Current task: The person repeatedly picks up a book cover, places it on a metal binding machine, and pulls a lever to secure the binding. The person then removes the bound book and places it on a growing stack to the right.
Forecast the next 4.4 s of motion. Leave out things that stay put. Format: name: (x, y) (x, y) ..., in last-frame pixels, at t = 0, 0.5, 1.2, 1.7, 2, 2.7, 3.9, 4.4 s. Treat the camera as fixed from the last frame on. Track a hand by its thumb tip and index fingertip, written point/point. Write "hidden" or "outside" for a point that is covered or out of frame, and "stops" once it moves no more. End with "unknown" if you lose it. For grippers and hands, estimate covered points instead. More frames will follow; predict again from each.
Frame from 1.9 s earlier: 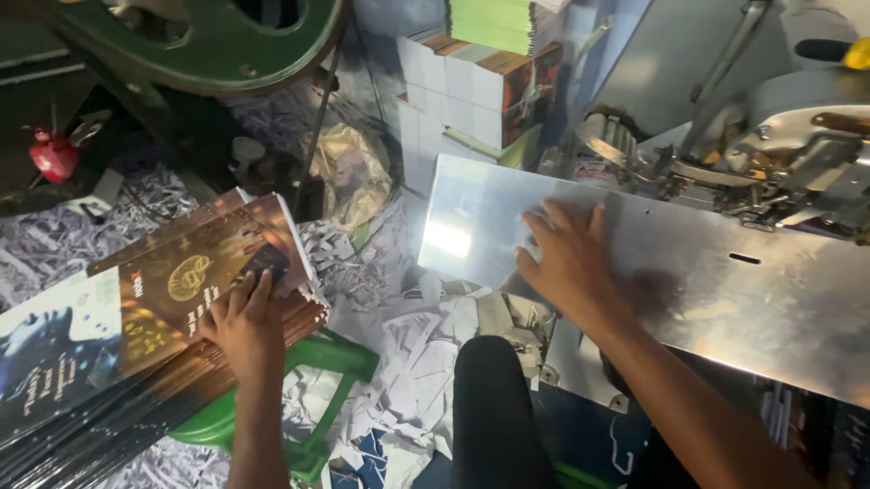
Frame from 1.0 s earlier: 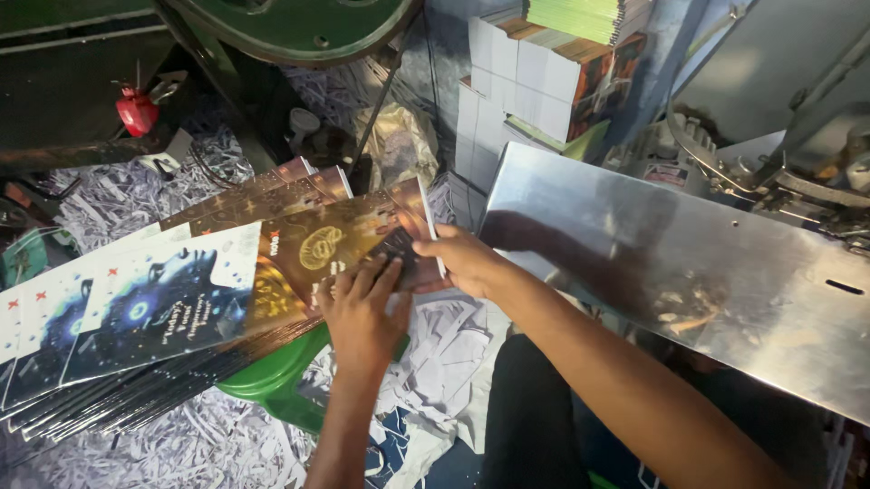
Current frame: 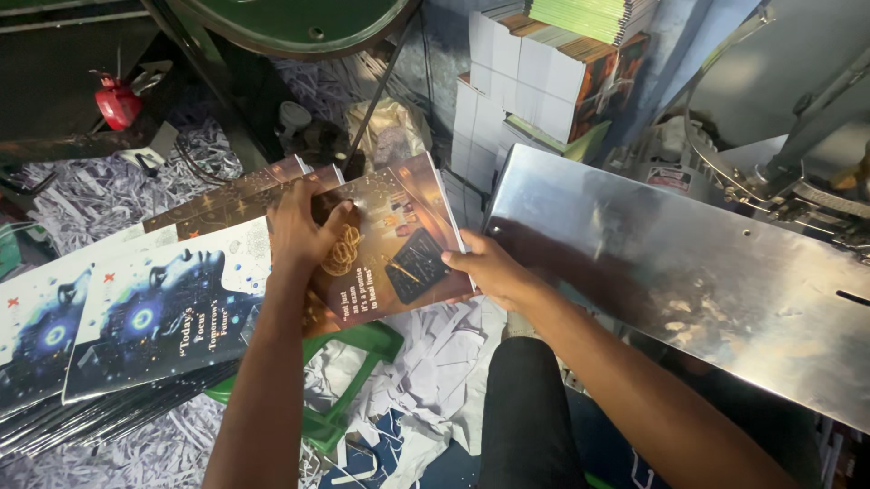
long glossy booklet with blue and brown cover: (272, 283) (274, 284) (277, 281) (316, 259) (323, 261) (266, 215) (320, 173) (430, 130)
left hand: (345, 207)/(319, 190) (345, 209)/(315, 198) (301, 197)/(286, 194) (174, 227)/(163, 256) (154, 249)/(137, 271) outside (86, 84)/(66, 75) outside
right hand: (446, 256)/(440, 238) (446, 258)/(439, 247) (458, 259)/(444, 258) (535, 233)/(519, 234) (536, 230)/(522, 231) (528, 160)/(516, 160) (603, 223)/(593, 213) (678, 219)/(654, 200)

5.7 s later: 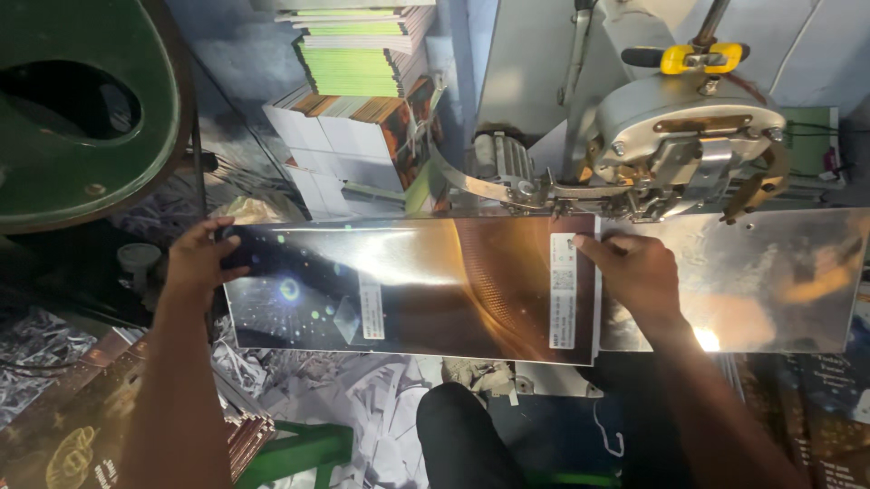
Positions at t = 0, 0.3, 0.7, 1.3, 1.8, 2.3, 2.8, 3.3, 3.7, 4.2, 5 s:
long glossy booklet with blue and brown cover: (408, 288) (425, 292) (452, 285) (462, 289) (472, 294) (521, 294) (539, 294) (567, 291) (585, 291) (594, 293) (668, 296)
left hand: (236, 242)/(232, 224) (255, 247)/(251, 227) (283, 240)/(279, 219) (293, 242)/(289, 221) (303, 247)/(291, 226) (346, 246)/(334, 227) (360, 245)/(347, 224) (390, 242)/(373, 221) (405, 246)/(387, 224) (407, 245)/(377, 221) (458, 263)/(462, 246)
right hand: (579, 241)/(595, 257) (604, 241)/(622, 259) (641, 240)/(663, 256) (660, 257)/(664, 214) (670, 262)/(672, 217) (725, 255)/(733, 215) (746, 258)/(751, 215) (778, 256)/(783, 235) (801, 249)/(812, 210) (808, 249)/(824, 206) (683, 252)/(680, 214)

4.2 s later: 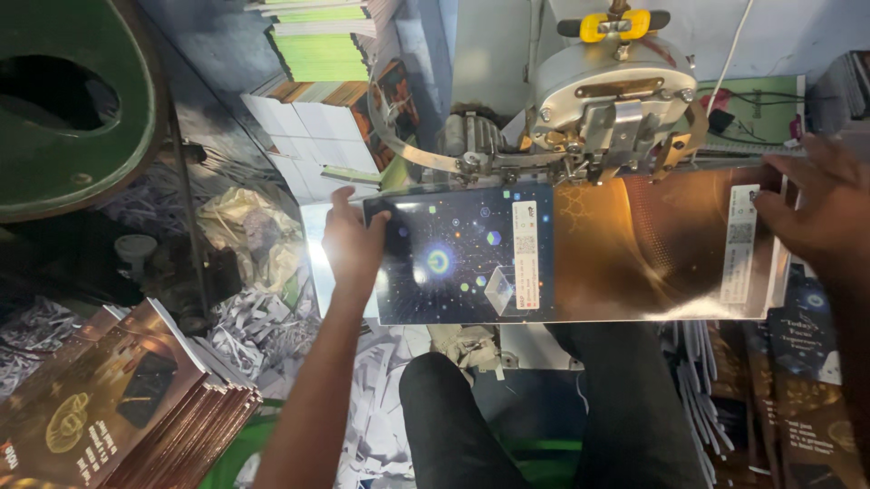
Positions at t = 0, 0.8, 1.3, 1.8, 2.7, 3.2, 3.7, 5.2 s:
long glossy booklet with blue and brown cover: (560, 253) (629, 252) (639, 253) (683, 253) (705, 254) (712, 252) (737, 252) (783, 250)
left hand: (384, 215)/(354, 193) (432, 230)/(435, 213) (442, 229)/(446, 214) (484, 230)/(487, 212) (503, 223)/(508, 211) (508, 224)/(515, 212) (524, 227)/(531, 209) (560, 240)/(565, 209)
right hand: (760, 201)/(776, 159) (644, 210)/(641, 173) (641, 211)/(651, 181) (618, 211)/(625, 174) (640, 210)/(647, 177) (647, 211)/(657, 182) (605, 215)/(613, 175) (637, 221)/(641, 178)

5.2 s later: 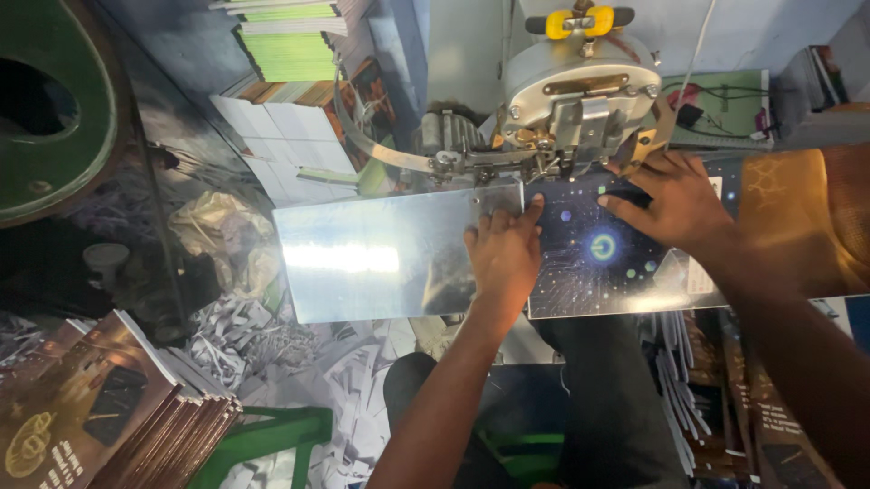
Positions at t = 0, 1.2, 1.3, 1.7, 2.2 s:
long glossy booklet with blue and brown cover: (746, 234) outside outside outside outside
left hand: (536, 231)/(539, 201) (540, 242)/(544, 211) (543, 244)/(547, 211) stops
right hand: (610, 210)/(612, 168) outside outside outside outside

